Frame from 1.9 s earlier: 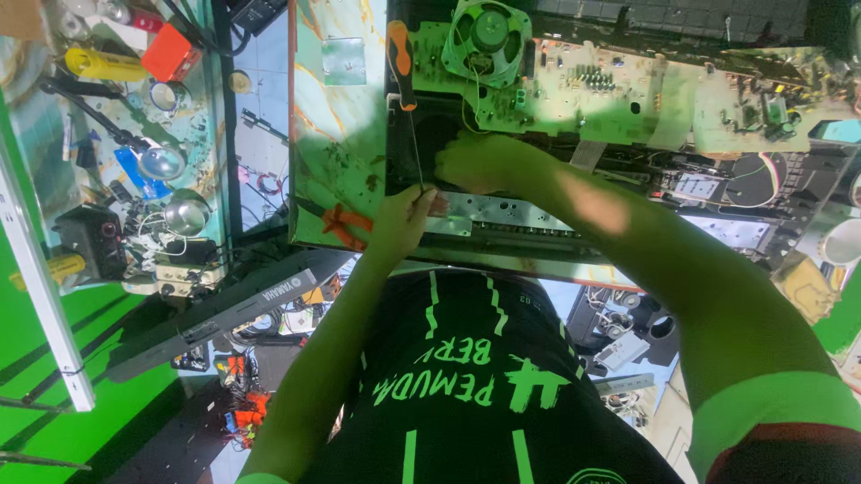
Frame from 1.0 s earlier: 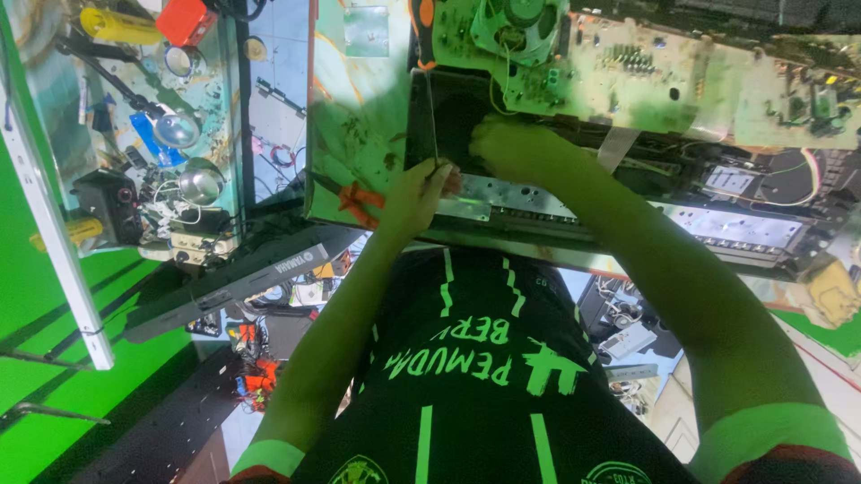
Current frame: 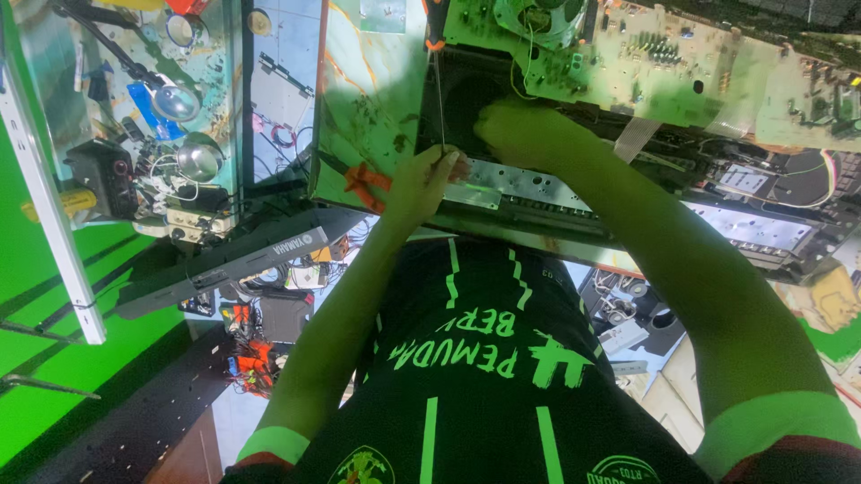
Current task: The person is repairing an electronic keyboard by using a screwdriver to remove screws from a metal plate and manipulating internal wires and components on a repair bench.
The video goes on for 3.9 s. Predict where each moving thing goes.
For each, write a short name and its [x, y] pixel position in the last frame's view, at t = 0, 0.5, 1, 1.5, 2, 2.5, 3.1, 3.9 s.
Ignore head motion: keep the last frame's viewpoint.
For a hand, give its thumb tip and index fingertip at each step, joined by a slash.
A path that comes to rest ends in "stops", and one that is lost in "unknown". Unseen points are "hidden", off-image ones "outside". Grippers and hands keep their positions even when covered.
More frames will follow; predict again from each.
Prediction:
orange and black screwdriver: [436, 51] [509, 61] [646, 317] [698, 301] [714, 319] [673, 333] [651, 342] [667, 340]
left hand: [452, 153]/[463, 158] [458, 163]/[467, 165] [541, 229]/[542, 231] [574, 257]/[563, 257] [567, 227]/[570, 221] [525, 215]/[522, 208] [516, 205]/[521, 206] [513, 216]/[527, 203]
right hand: [497, 145]/[493, 136] [499, 162]/[503, 151] [556, 240]/[558, 237] [584, 289]/[591, 272] [617, 274]/[611, 274] [583, 267]/[594, 264] [557, 255]/[564, 241] [559, 258]/[565, 245]

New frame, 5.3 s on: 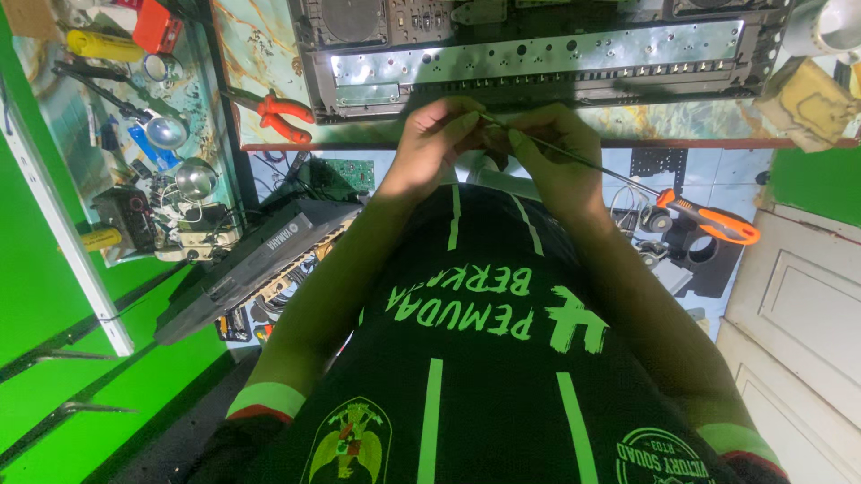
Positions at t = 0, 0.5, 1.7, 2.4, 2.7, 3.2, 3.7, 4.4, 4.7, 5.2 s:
orange and black screwdriver: [659, 196] [667, 196] [683, 185] [687, 187] [687, 184] [666, 167] [652, 160] [645, 160] [636, 162] [628, 162]
left hand: [468, 122]/[479, 111] [468, 110]/[483, 103] [489, 119]/[500, 104] [496, 113]/[508, 95] [469, 105]/[476, 83] [504, 126]/[512, 79] [518, 129]/[523, 85] stops
right hand: [515, 139]/[516, 125] [523, 133]/[522, 121] [537, 124]/[531, 125] [555, 120]/[549, 120] [566, 110]/[562, 112] [569, 93]/[565, 95] [560, 93]/[558, 95] stops

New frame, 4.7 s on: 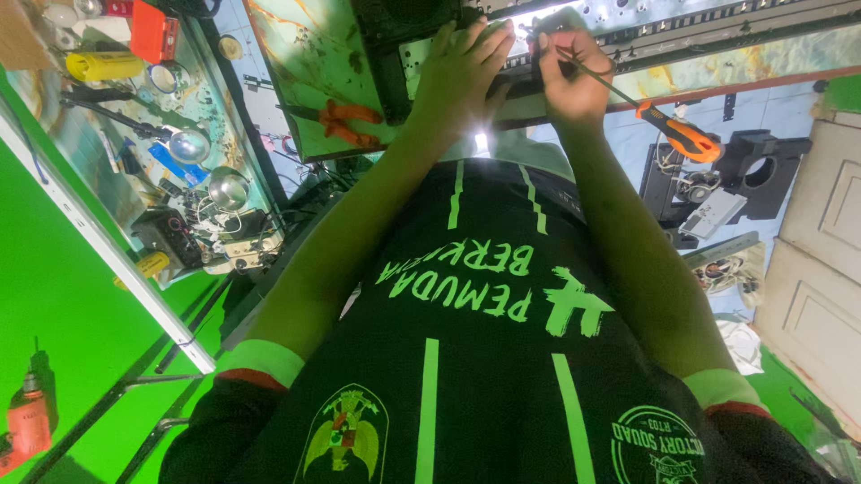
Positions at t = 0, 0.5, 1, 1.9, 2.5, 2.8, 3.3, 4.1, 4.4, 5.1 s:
orange and black screwdriver: [640, 106] [632, 108] [610, 93] [545, 34] [510, 55] [498, 53] [513, 72] [502, 65] [518, 67] [548, 55]
left hand: [508, 89]/[506, 35] [508, 86]/[507, 34] [507, 90]/[509, 36] [523, 46]/[538, 24] [497, 55]/[517, 34] [490, 66]/[506, 1] [516, 89]/[528, 39] [507, 79]/[505, 40] [515, 91]/[529, 20] [543, 71]/[561, 25]
right hand: [542, 42]/[543, 47] [540, 40]/[543, 45] [534, 36]/[540, 38] [526, 51]/[511, 39] [524, 55]/[504, 34] [518, 66]/[518, 49] [522, 84]/[518, 26] [516, 82]/[501, 40] [499, 89]/[527, 45] [549, 91]/[562, 24]

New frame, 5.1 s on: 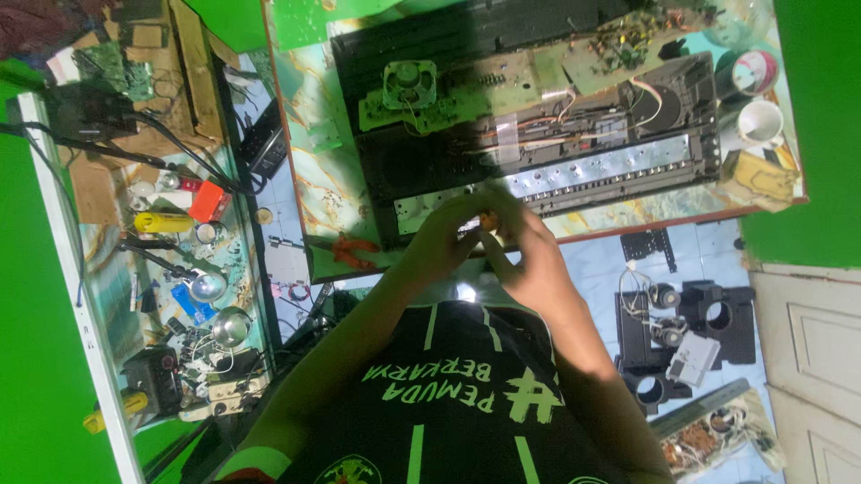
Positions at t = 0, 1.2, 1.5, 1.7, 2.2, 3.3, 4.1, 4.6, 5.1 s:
orange and black screwdriver: [486, 222] [492, 213] [501, 210] [490, 219] [484, 225] [496, 214] [489, 214] [494, 204] [482, 194]
left hand: [486, 231]/[494, 206] [496, 220]/[497, 178] [497, 218]/[510, 184] [497, 225]/[500, 184] [491, 226]/[490, 191] [498, 223]/[495, 190] [490, 219]/[489, 193] [487, 211]/[491, 186] [484, 210]/[479, 176]
right hand: [487, 242]/[489, 207] [498, 223]/[491, 198] [502, 224]/[493, 191] [493, 221]/[484, 201] [491, 223]/[479, 201] [499, 216]/[491, 197] [492, 214]/[483, 196] [486, 209]/[488, 184] [476, 199]/[468, 175]

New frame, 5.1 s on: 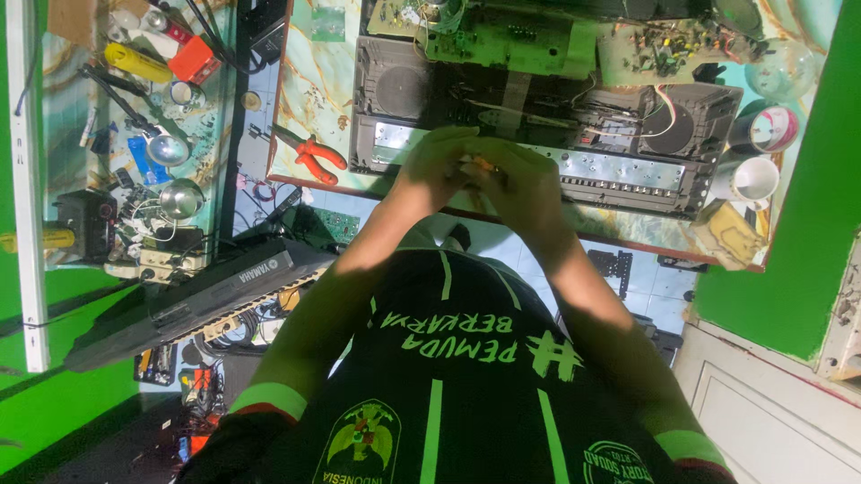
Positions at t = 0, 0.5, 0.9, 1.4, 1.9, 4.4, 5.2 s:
orange and black screwdriver: [479, 163] [482, 151] [471, 173] [477, 173] [482, 175] hidden [389, 192]
left hand: [474, 180]/[481, 143] [469, 161]/[473, 128] [465, 176]/[475, 158] [463, 174]/[471, 155] [471, 179]/[482, 158] [459, 168]/[465, 160] [384, 187]/[392, 180]
right hand: [472, 165]/[472, 138] [477, 162]/[477, 134] [472, 180]/[463, 150] [477, 188]/[480, 178] [481, 186]/[483, 173] [497, 187]/[510, 176] [493, 236]/[484, 233]

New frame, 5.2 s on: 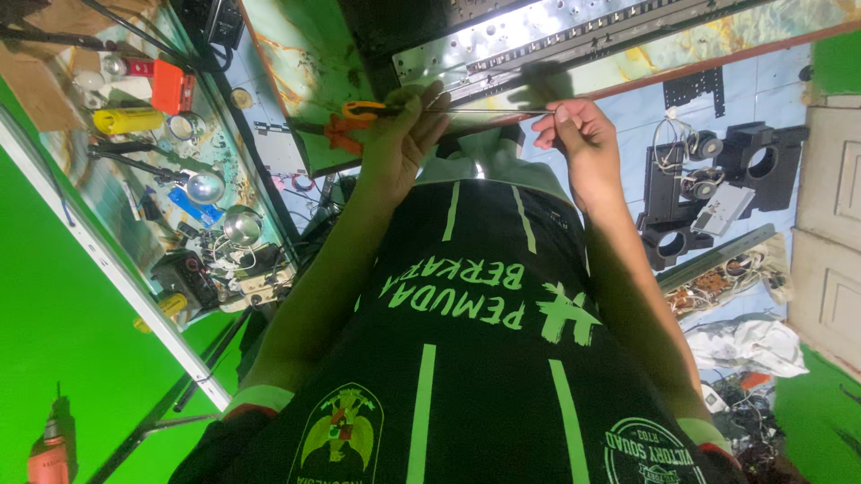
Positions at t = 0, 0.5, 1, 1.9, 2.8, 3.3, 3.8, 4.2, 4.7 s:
orange and black screwdriver: [420, 110] [424, 121] [457, 133] [479, 97] [492, 50] [532, 133] [527, 109] [534, 125] [546, 127]
left hand: [411, 106]/[418, 94] [434, 97]/[441, 96] [478, 111]/[495, 112] [496, 69]/[514, 87] [454, 92]/[500, 89] [514, 115]/[526, 118] [500, 108]/[504, 94] [507, 105]/[502, 92] [512, 123]/[508, 107]
right hand: [561, 111]/[549, 111] [573, 121]/[557, 155] [584, 134]/[579, 142] [593, 72]/[597, 63] [573, 75]/[570, 72] [530, 114]/[528, 97] [530, 122]/[513, 93] [498, 171]/[495, 146] [492, 158]/[487, 134]

